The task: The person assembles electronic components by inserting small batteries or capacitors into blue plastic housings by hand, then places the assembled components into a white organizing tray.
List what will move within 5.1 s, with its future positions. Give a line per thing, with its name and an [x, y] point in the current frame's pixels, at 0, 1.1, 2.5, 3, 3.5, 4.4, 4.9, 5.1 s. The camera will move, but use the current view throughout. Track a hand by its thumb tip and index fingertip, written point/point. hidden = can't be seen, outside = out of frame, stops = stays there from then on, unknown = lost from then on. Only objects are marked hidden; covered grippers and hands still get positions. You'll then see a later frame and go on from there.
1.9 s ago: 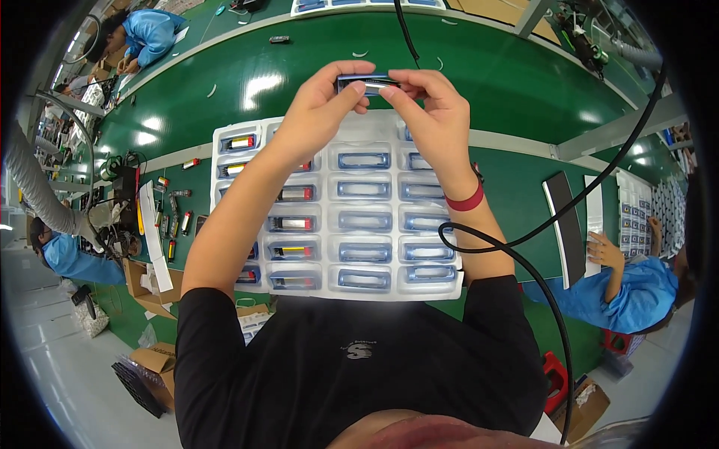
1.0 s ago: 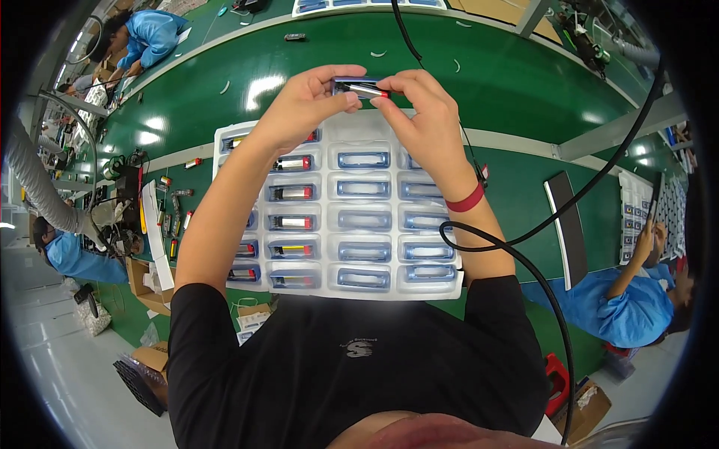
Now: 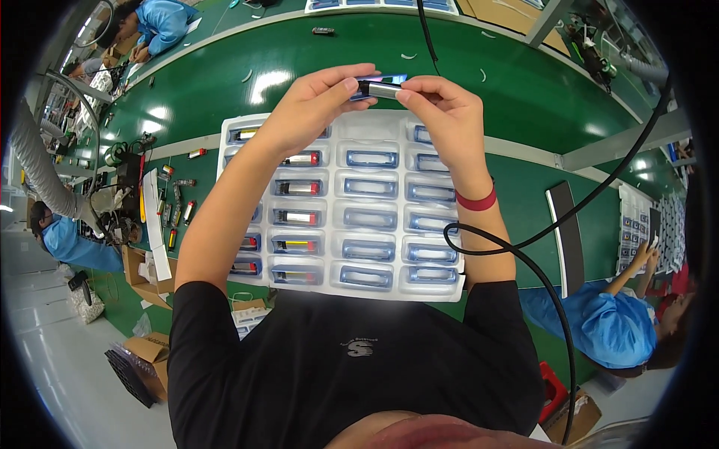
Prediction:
blue plastic housing: [376, 85] [382, 89] [382, 86] [401, 80] [405, 60] [371, 131] stops
blue plastic housing: [371, 158] [371, 158] [371, 158] [371, 158] [371, 158] [371, 158] [367, 118] [375, 108]
red-capped battery module: [380, 90] [385, 89] [384, 88] hidden hidden [373, 131] stops
red-capped battery module: hidden hidden hidden hidden hidden [464, 90] [416, 100] [408, 107]
left hand: [354, 81]/[372, 69] [361, 78]/[380, 72] [374, 93]/[380, 77] [385, 85]/[394, 64] [396, 66]/[404, 49] [366, 129]/[368, 123] [353, 111]/[369, 106] [352, 89]/[378, 94]
right hand: [403, 95]/[403, 83] [409, 87]/[407, 79] [407, 85]/[414, 68] [417, 86]/[418, 68] [424, 64]/[424, 52] [470, 95]/[471, 87] [449, 101]/[438, 86] [438, 107]/[429, 92]

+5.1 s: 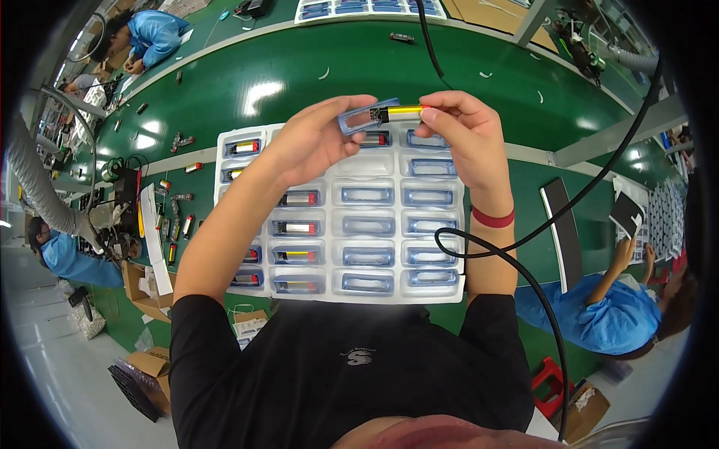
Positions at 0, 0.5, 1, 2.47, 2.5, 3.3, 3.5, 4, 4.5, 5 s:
blue plastic housing: [367, 116] [375, 121] [375, 129] [374, 120] [373, 120] [371, 114] [376, 115] [386, 117] [364, 131] [365, 160]
red-capped battery module: [400, 113] [390, 115] [383, 125] [379, 119] [379, 120] [375, 114] [379, 120] hidden hidden hidden
left hand: [344, 98]/[370, 102] [377, 134]/[382, 105] [363, 136]/[378, 116] [374, 130]/[379, 107] [375, 130]/[380, 107] [361, 123]/[372, 103] [371, 127]/[379, 105] [361, 127]/[372, 105] [341, 139]/[352, 119] [325, 151]/[334, 125]
right hand: [429, 112]/[420, 97] [420, 113]/[410, 101] [410, 123]/[401, 114] [401, 120]/[395, 114] [401, 119]/[396, 113] [406, 115]/[411, 86] [400, 124]/[396, 97] [401, 125]/[399, 102] [377, 139]/[367, 117] [382, 173]/[374, 156]

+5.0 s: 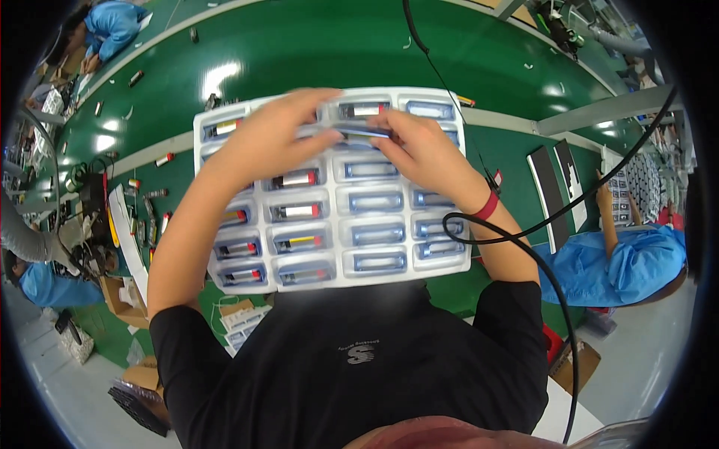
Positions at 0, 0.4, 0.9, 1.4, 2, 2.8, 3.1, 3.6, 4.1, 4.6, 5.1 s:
blue plastic housing: [370, 169] [370, 169] [373, 167] [368, 135] [376, 146] [388, 144] [386, 151] [377, 142] [375, 163] [381, 156] [370, 173]
red-capped battery module: [464, 102] [463, 95] [483, 86] [401, 135] [380, 146] hidden hidden hidden [375, 151] [383, 140] [373, 173]
red-capped battery module: hidden hidden hidden hidden hidden [296, 84] [296, 84] [296, 84] [296, 84] [296, 84] [332, 88]
left hand: [321, 125]/[328, 96] [283, 120]/[287, 108] [356, 178]/[360, 166] [345, 113]/[373, 117] [350, 108]/[391, 131] [363, 158]/[380, 130] [358, 166]/[380, 135] [357, 155]/[375, 126] [346, 167]/[346, 98] [335, 158]/[367, 130] [355, 181]/[365, 165]
right hand: [384, 146]/[374, 128] [444, 94]/[436, 84] [479, 93]/[481, 88] [422, 145]/[416, 124] [406, 155]/[404, 143] [409, 154]/[404, 128] [406, 157]/[404, 132] [401, 151]/[397, 128] [410, 169]/[410, 156] [410, 159]/[408, 138] [349, 89]/[343, 78]

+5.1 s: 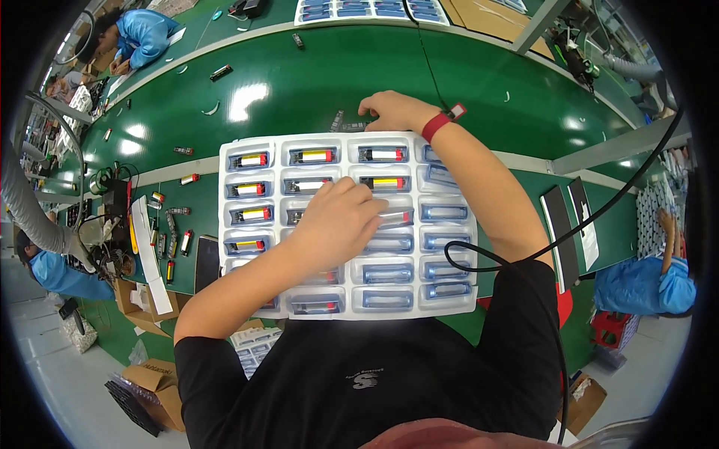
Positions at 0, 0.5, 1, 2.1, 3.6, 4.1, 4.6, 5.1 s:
blue plastic housing: [386, 242] [386, 243] [381, 188] [382, 172] [384, 242] stops
blue plastic housing: [388, 273] [388, 273] [388, 273] [388, 273] [388, 273] [386, 271] [367, 190] [378, 180]
red-capped battery module: [356, 127] [386, 108] [415, 175] [387, 176] [388, 243] stops
red-capped battery module: [337, 120] [337, 120] [337, 120] [337, 120] hidden [418, 143] [406, 195] [390, 193]
left hand: [372, 221]/[382, 207] [372, 251]/[378, 242] [352, 161]/[380, 162] [370, 170]/[393, 160] [375, 249]/[379, 238] [369, 277]/[375, 270] [347, 176]/[373, 159] [360, 182]/[387, 164]
right hand: [372, 129]/[367, 117] [403, 111]/[393, 102] [440, 178]/[431, 156] [405, 181]/[406, 165] [401, 115]/[410, 117] [437, 144]/[427, 129] [433, 184]/[424, 161] [415, 188]/[413, 167]

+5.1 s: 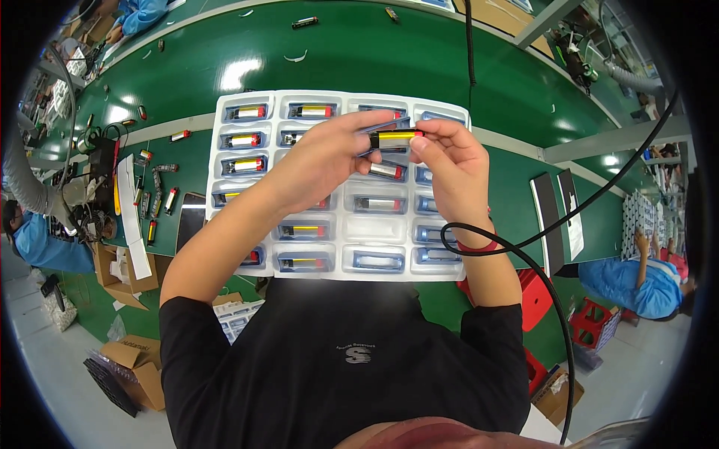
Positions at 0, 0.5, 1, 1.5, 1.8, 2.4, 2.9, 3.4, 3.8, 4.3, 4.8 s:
blue plastic housing: [382, 130] [379, 146] [381, 155] [382, 161] [382, 164] [383, 171] [364, 168] [363, 173] [359, 175] [386, 174] [384, 175]
red-capped battery module: [395, 139] [393, 149] [394, 155] [393, 159] [388, 167] [398, 166] [397, 163] [379, 177] [389, 175] stops
left hand: [365, 128]/[391, 118] [375, 171]/[393, 131] [383, 182]/[396, 138] [383, 187]/[397, 145] [383, 189]/[397, 147] [383, 196]/[399, 153] [378, 182]/[390, 153] [355, 181]/[374, 163] [363, 183]/[377, 166] [361, 140]/[395, 160] [367, 156]/[394, 161]
right hand: [417, 142]/[416, 123] [422, 151]/[416, 137] [414, 162]/[413, 143] [411, 170]/[414, 151] [410, 174]/[410, 158] [421, 166]/[412, 155] [421, 163]/[412, 154] [405, 187]/[402, 175] [414, 184]/[411, 171] [411, 178]/[410, 166] [406, 176]/[406, 165]

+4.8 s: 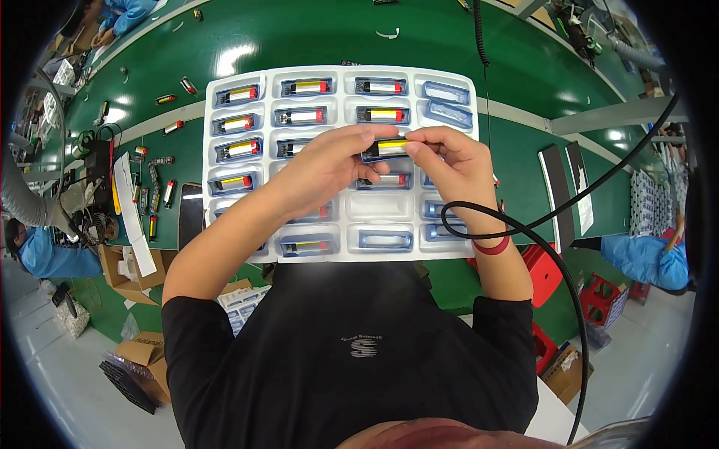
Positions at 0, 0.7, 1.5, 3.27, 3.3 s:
blue plastic housing: [386, 149] [382, 146] [401, 157] [437, 123] [436, 124]
left hand: [367, 130]/[396, 134] [378, 156]/[395, 137] [364, 161]/[399, 134] [416, 117]/[415, 98] [414, 118]/[415, 98]
right hand: [409, 150]/[409, 138] [406, 152]/[411, 116] [421, 170]/[419, 140] [422, 160]/[456, 149] [422, 159]/[456, 149]

